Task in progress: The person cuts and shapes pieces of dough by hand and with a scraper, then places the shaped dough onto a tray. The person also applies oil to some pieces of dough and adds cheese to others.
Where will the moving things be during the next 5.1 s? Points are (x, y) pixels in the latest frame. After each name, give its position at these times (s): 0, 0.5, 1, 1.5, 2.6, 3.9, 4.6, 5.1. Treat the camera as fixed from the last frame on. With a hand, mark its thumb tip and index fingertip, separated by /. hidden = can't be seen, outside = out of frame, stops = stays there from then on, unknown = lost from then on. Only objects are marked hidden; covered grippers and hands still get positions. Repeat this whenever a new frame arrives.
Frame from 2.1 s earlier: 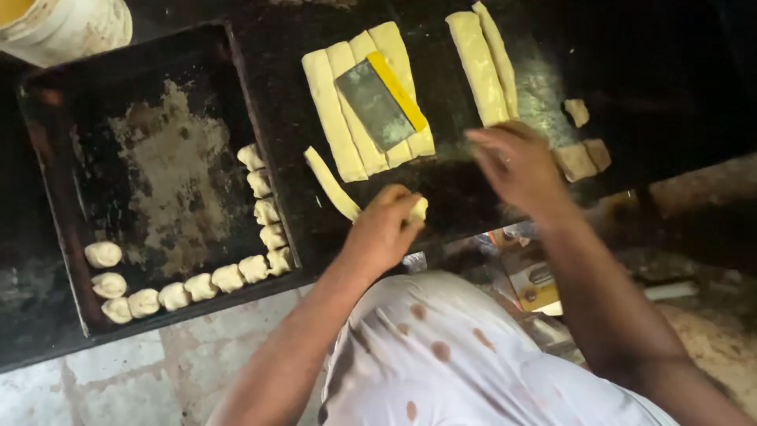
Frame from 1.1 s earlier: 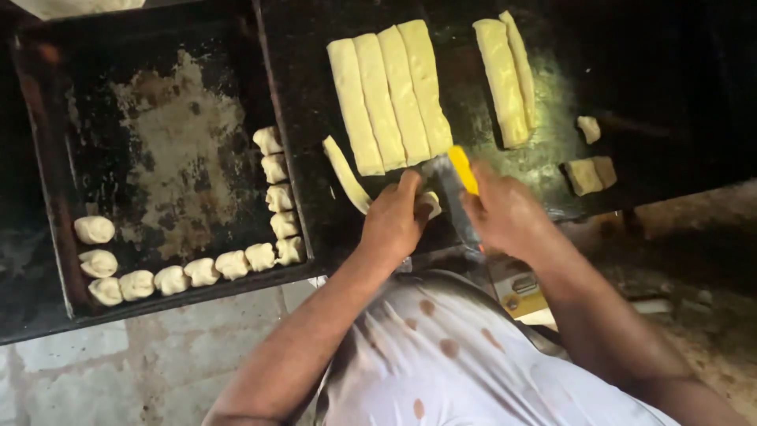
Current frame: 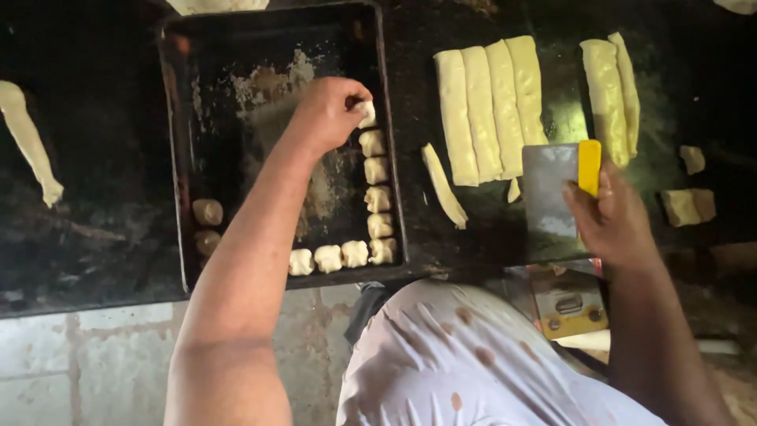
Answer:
yellow-handled dough scraper: (561, 195) (544, 192) (512, 102) stops
small dough piece: (365, 114) (372, 116) (367, 109) (381, 118) stops
small dough piece: (679, 207) (679, 207) (679, 207) (689, 215) (537, 231) (482, 234) (460, 219) (414, 174)
left hand: (365, 109)/(368, 95) (372, 112)/(375, 99) (363, 100)/(367, 87) (407, 101)/(405, 63) (524, 225)/(540, 217) (478, 259)/(464, 268) (470, 225)/(468, 213) (392, 199)/(375, 161)
right hand: (569, 188)/(577, 184) (551, 187)/(566, 180) (558, 101)/(585, 58) (706, 208)/(709, 185) (548, 266)/(568, 232) (512, 231)/(501, 205) (489, 244)/(495, 240) (427, 173)/(422, 158)

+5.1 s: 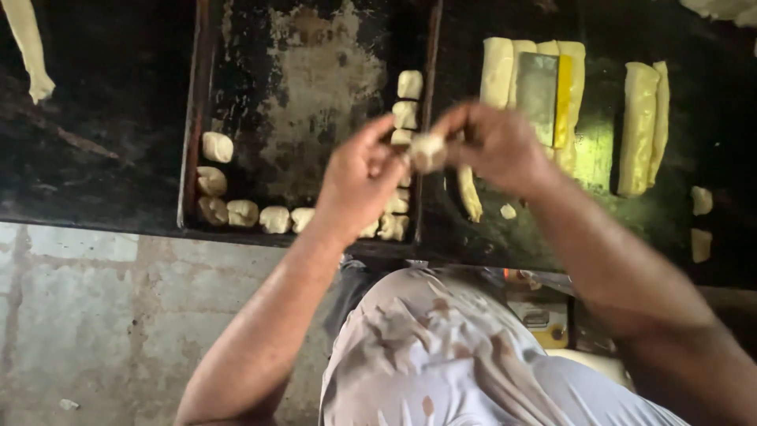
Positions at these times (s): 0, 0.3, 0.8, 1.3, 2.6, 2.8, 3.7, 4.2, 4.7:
small dough piece: (427, 151) (406, 49) (417, 53) (401, 57) (393, 59) stops
wide dough strip: (639, 128) (639, 128) (639, 128) (639, 128) (639, 128) (639, 128) (673, 197) (630, 222) (617, 221)
short thin dough strip: (468, 192) (468, 192) (468, 192) (468, 192) (452, 138) (450, 147) (432, 155) stops
clump of dough scraps: hidden hidden hidden hidden (748, 242) (746, 212) (742, 203) (740, 196) (740, 196)
left hand: (401, 169)/(392, 128) (367, 81)/(363, 62) (421, 42)/(416, 31) (404, 40)/(402, 43) (452, 143)/(460, 131) (453, 176)/(468, 143) (622, 218)/(639, 161) (587, 226)/(567, 216) (580, 223)/(566, 217)
right hand: (441, 151)/(440, 134) (426, 36)/(419, 30) (555, 179)/(553, 166) (568, 190)/(570, 183) (739, 248)/(743, 238) outside (707, 212)/(730, 157) (693, 252)/(710, 224) (617, 253)/(643, 216)

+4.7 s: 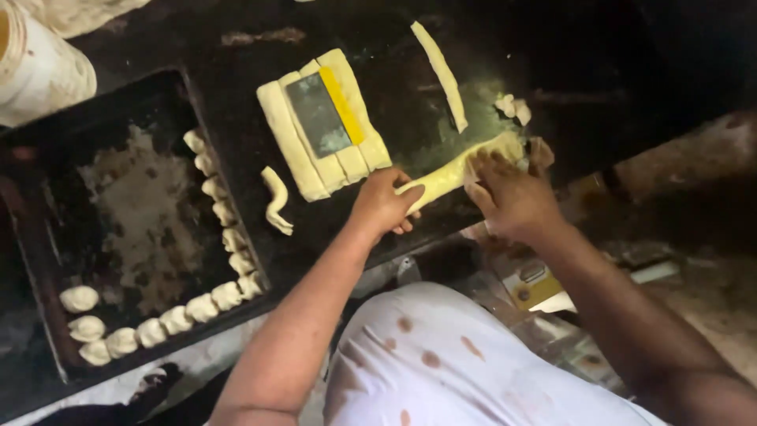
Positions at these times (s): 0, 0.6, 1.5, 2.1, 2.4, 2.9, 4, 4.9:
yellow-handled dough scraper: (324, 111) (324, 111) (324, 111) (327, 106) (324, 90) (378, 225) (536, 137) (313, 139)
wide dough strip: (455, 173) (472, 162) (477, 174) (416, 196) (416, 193) (433, 179) hidden hidden
left hand: (421, 193)/(414, 192) (419, 191)/(405, 186) (384, 211)/(381, 204) (351, 233)/(342, 216) (343, 229)/(328, 208) (344, 225)/(335, 220) (351, 230)/(340, 216) (361, 248)/(344, 237)
right hand: (467, 202)/(474, 157) (431, 216)/(435, 184) (404, 252)/(401, 208) (332, 100)/(344, 51) (330, 85)/(341, 36) (382, 206)/(400, 166) (535, 118)/(549, 95) (378, 246)/(371, 240)

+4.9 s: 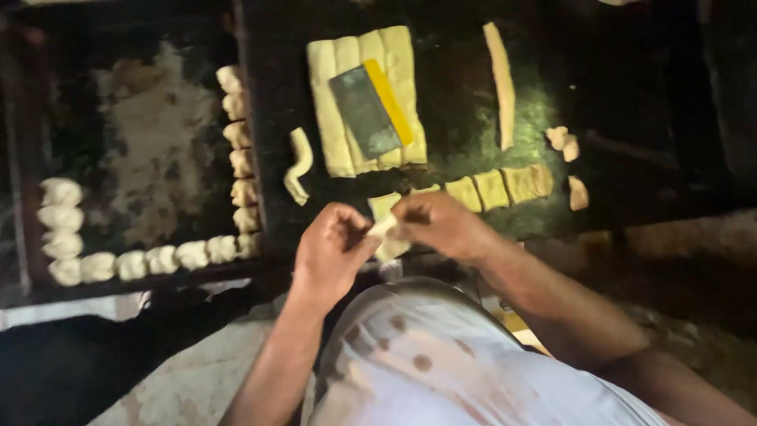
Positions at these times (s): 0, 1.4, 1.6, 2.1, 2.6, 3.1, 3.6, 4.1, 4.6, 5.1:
small dough piece: (383, 227) (402, 214) (395, 221) (331, 207) (271, 202) (315, 208) (306, 217) (323, 202) (319, 190) (328, 195)
clump of dough scraps: (563, 142) (563, 142) (563, 142) (563, 142) (563, 142) (541, 135) (427, 121) (388, 166) (346, 214) (344, 212)
left hand: (374, 239)/(360, 224) (402, 236)/(383, 225) (398, 238)/(392, 201) (330, 214)/(332, 195) (276, 209)/(264, 182) (319, 218)/(313, 191) (308, 223)/(301, 200) (325, 210)/(308, 189) (327, 196)/(317, 181) (333, 202)/(320, 187)
right hand: (393, 242)/(386, 233) (408, 216)/(397, 201) (398, 219)/(401, 204) (354, 230)/(356, 228) (369, 209)/(368, 202) (549, 145)/(553, 138) (447, 131)/(448, 113) (357, 243)/(345, 228) (359, 219)/(353, 211) (370, 230)/(354, 213)

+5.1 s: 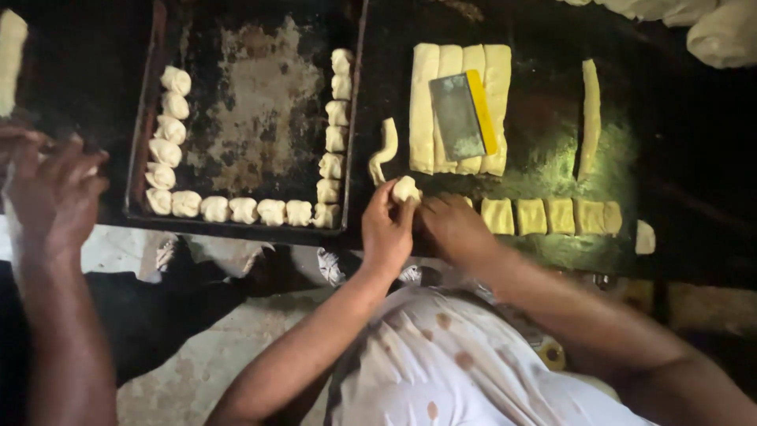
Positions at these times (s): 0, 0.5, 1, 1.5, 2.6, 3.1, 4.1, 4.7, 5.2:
small dough piece: (406, 191) (424, 193) (388, 162) (353, 22) hidden (355, 42) stops
small dough piece: (459, 213) (459, 213) (459, 213) (459, 213) (459, 213) (420, 197) (484, 202) (469, 208) (492, 215)
clump of dough scraps: (426, 207) (419, 204) (412, 200) stops
left hand: (412, 197)/(403, 181) (428, 203)/(431, 190) (392, 177)/(402, 174) (324, 73)/(312, 52) (369, 42)/(368, 20) (428, 211)/(426, 202) (487, 218)/(487, 215) (471, 209)/(471, 196) (489, 236)/(488, 213)
right hand: (437, 233)/(425, 213) (444, 224)/(436, 201) (409, 180)/(387, 158) (357, 16)/(355, 13) (484, 209)/(479, 185) (444, 217)/(449, 206) (493, 206)/(485, 195) (484, 223)/(493, 223) (484, 216)/(489, 203)

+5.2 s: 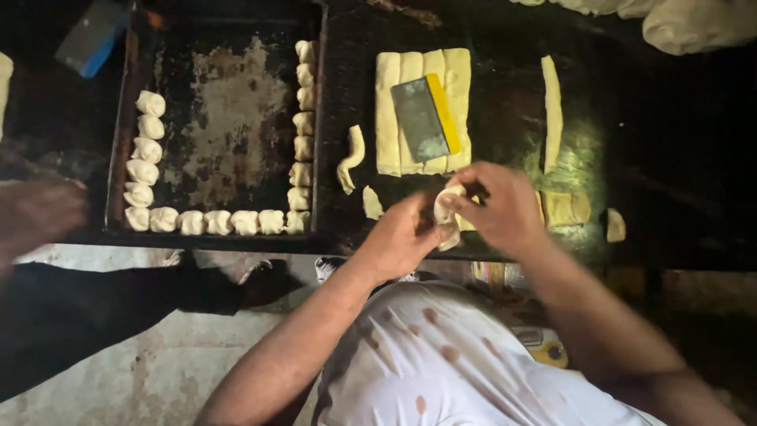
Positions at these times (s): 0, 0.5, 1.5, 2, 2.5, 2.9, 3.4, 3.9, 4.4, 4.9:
small dough piece: (448, 208) (415, 196) (304, 32) stops
small dough piece: (468, 214) (468, 214) (468, 214) (468, 214) (448, 238) (355, 184) (361, 185) (406, 201) (422, 212) (438, 202)
left hand: (449, 229)/(447, 207) (417, 205)/(422, 191) (289, 205)/(279, 180) (306, 200)/(300, 176) (420, 243)/(417, 220) (363, 194)/(363, 187) (362, 193)/(362, 185) (415, 221)/(421, 203) (412, 201)/(420, 197) (433, 226)/(419, 212)
right hand: (444, 210)/(449, 197) (431, 223)/(434, 215) (351, 21)/(346, 11) (428, 63)/(428, 53) (458, 236)/(464, 228) (375, 229)/(378, 213) (386, 228)/(374, 217) (415, 192)/(421, 174) (433, 230)/(431, 211) (438, 202)/(436, 184)

